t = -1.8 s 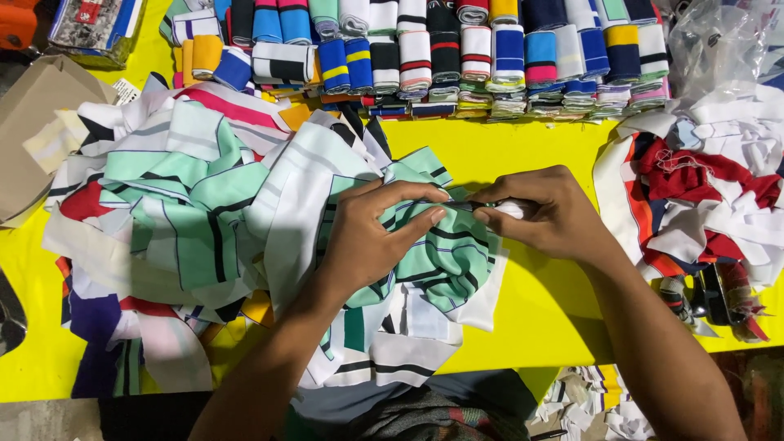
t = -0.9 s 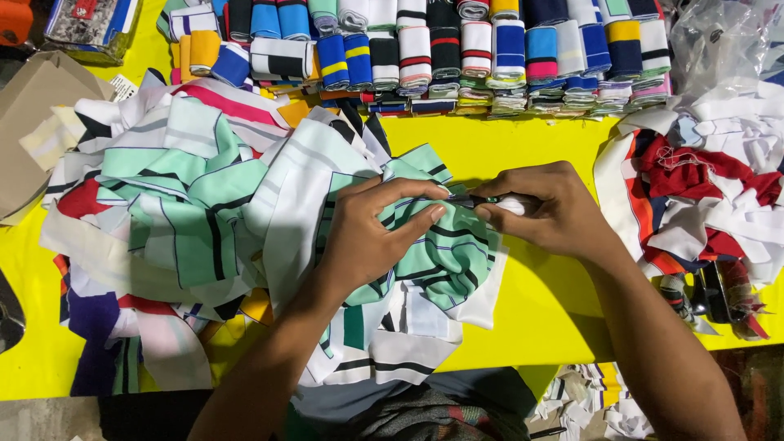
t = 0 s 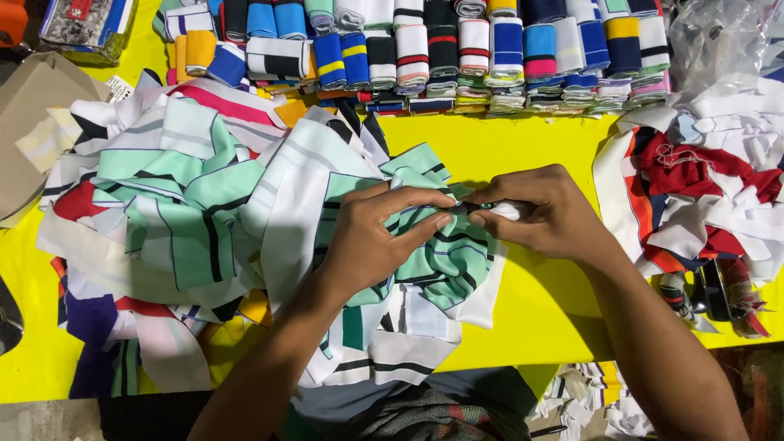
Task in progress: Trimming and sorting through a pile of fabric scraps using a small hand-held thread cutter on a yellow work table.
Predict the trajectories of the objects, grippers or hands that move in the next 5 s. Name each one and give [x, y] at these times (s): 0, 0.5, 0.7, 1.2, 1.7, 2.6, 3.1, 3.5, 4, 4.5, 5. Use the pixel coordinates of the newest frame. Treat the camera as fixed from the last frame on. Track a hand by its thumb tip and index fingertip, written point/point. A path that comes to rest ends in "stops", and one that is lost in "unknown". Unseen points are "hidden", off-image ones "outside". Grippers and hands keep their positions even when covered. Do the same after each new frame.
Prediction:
small thread cutter with white-wrapped handle: [495, 209] [493, 209] [494, 209] [495, 207] [491, 209] [494, 207] [504, 192] [513, 196] [525, 177] [518, 176] [513, 182]
mint green fabric strip with black stripes: [439, 243] [438, 243] [439, 244] [439, 243] [437, 244] [438, 242] [435, 235] [445, 230] [440, 214] [446, 222] [449, 232]
left hand: [445, 214]/[455, 200] [447, 213]/[454, 198] [447, 213]/[454, 198] [448, 211]/[455, 196] [447, 212]/[455, 196] [446, 210]/[453, 193] [411, 183]/[429, 171] [435, 212]/[440, 171] [448, 226]/[411, 219] [427, 211]/[455, 209] [420, 208]/[464, 214]
right hand: [474, 212]/[462, 205] [474, 211]/[463, 204] [473, 214]/[462, 202] [476, 209]/[464, 204] [474, 210]/[462, 205] [474, 208]/[460, 204] [497, 190]/[475, 179] [476, 210]/[467, 190] [496, 198]/[487, 176] [496, 194]/[482, 167] [491, 197]/[475, 169]

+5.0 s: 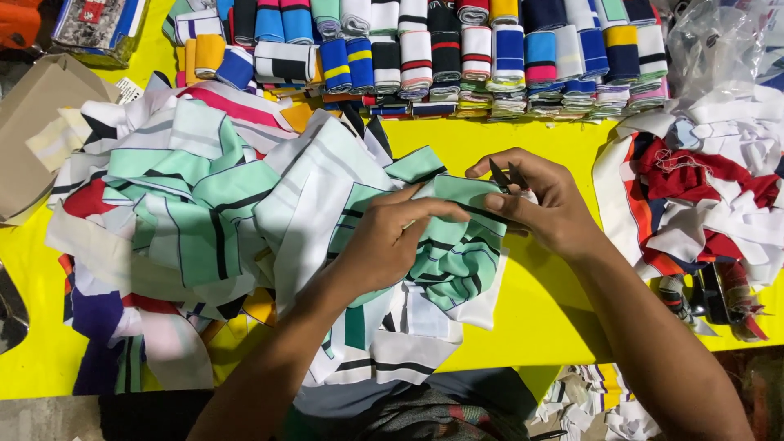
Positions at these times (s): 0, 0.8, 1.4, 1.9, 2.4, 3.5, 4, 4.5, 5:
small thread cutter with white-wrapped handle: [514, 185] [517, 172] [492, 203] [496, 208] stops
left hand: [423, 209]/[466, 216] [450, 212]/[456, 203] [441, 206]/[445, 186] [443, 206]/[450, 192] [439, 208]/[447, 198] [449, 215]/[459, 198] stops
right hand: [493, 200]/[477, 172] [491, 179]/[480, 155] [484, 215]/[462, 196] [481, 219]/[466, 205] [479, 216]/[465, 204] [476, 217]/[457, 201] stops

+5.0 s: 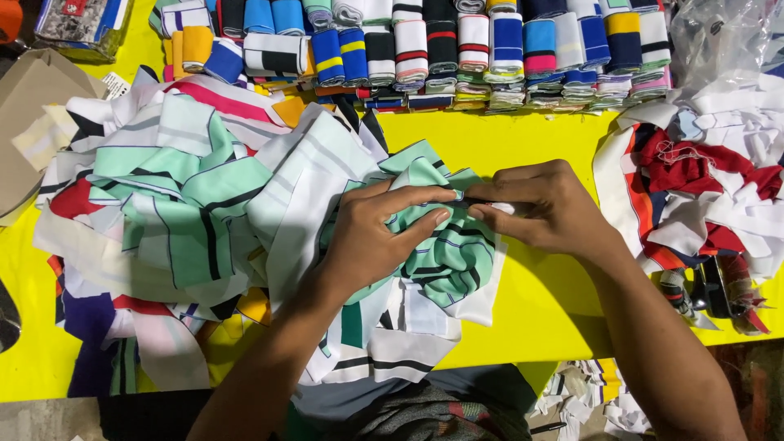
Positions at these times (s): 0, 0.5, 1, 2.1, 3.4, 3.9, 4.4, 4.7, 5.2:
left hand: [444, 210]/[454, 193] [446, 212]/[456, 195] [448, 213]/[458, 197] [446, 210]/[459, 193] [425, 207]/[447, 184] [435, 203]/[440, 197] [439, 205]/[439, 195] stops

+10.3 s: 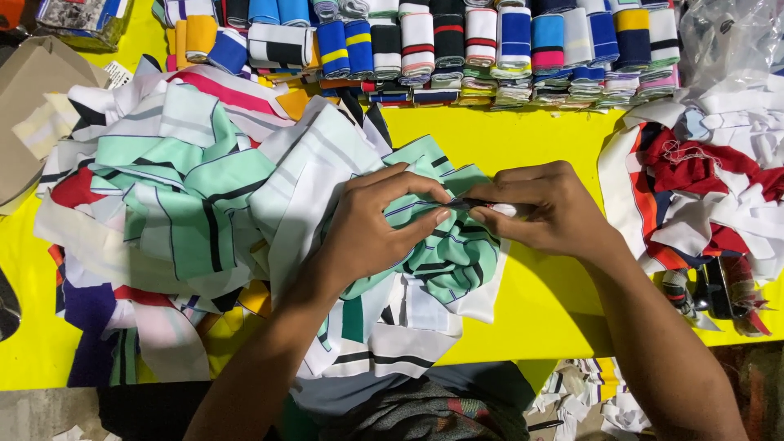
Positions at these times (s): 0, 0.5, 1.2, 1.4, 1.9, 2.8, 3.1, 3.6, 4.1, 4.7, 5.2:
small thread cutter with white-wrapped handle: [492, 206] [492, 206] [491, 207] [490, 208] [490, 209] [488, 213] [486, 212] [486, 214] [486, 214] [483, 216] [480, 217]
left hand: [443, 209]/[448, 201] [442, 207]/[452, 199] [445, 210]/[453, 199] [448, 211]/[453, 200] [449, 212]/[454, 202] [454, 213]/[462, 201] [454, 215]/[462, 202] [454, 215]/[462, 203] [452, 216]/[461, 203] [452, 218]/[463, 199] [454, 222]/[466, 199]

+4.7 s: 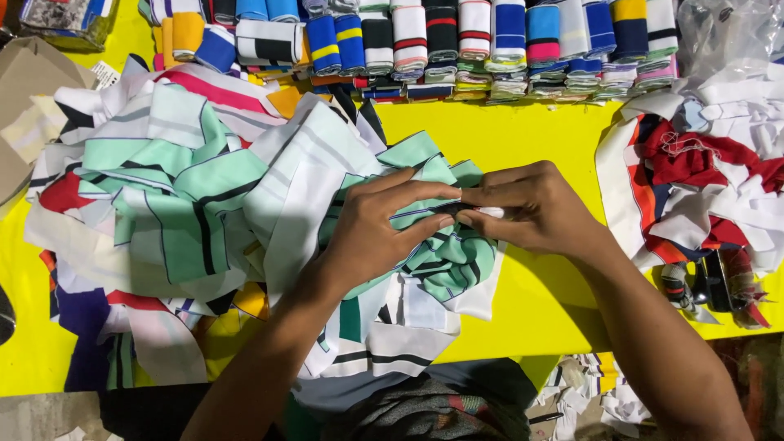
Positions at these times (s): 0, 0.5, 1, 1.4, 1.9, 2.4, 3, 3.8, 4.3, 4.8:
small thread cutter with white-wrapped handle: [480, 212] [477, 213] [480, 212] [477, 214] [479, 214] [474, 216] [487, 211] [493, 196] [518, 179] [515, 180]
mint green fabric strip with black stripes: [441, 241] [441, 243] [441, 242] [441, 243] [442, 243] [441, 244] [442, 240] [445, 231] [436, 218] [435, 219]
left hand: [448, 215]/[459, 196] [450, 219]/[462, 196] [450, 219]/[462, 193] [450, 222]/[465, 192] [447, 218]/[462, 187] [447, 223]/[466, 190] [441, 206]/[461, 176] [434, 205]/[445, 170] [413, 196]/[397, 207] [405, 175]/[451, 168]
right hand: [463, 215]/[442, 199] [465, 221]/[443, 201] [464, 220]/[443, 201] [462, 221]/[442, 202] [464, 219]/[443, 201] [458, 222]/[438, 204] [467, 215]/[445, 196] [456, 208]/[448, 187] [482, 193]/[481, 188] [488, 187]/[485, 189]

